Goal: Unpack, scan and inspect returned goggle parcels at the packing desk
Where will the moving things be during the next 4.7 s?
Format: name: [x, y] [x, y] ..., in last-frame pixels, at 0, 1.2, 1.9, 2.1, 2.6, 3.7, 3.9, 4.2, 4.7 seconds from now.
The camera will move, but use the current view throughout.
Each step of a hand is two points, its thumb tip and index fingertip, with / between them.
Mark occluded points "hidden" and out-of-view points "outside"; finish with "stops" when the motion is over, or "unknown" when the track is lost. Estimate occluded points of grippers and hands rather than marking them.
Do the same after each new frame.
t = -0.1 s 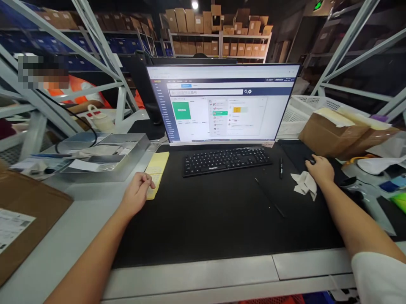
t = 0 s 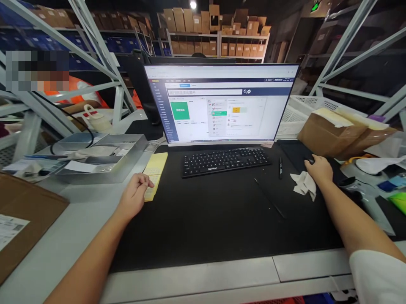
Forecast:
left hand: [147, 183]/[143, 185] [161, 187]/[156, 191] [160, 187]/[157, 191] [159, 188]/[155, 191] [163, 190]/[158, 193] [169, 194]/[164, 197] stops

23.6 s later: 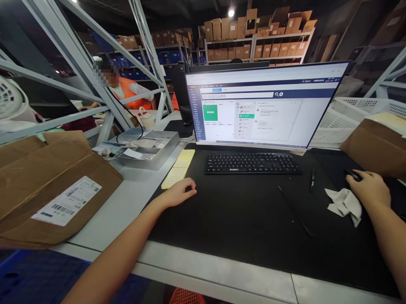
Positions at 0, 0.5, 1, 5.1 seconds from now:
left hand: [196, 190]/[193, 192] [196, 190]/[193, 191] [196, 190]/[193, 191] [177, 177]/[174, 183]

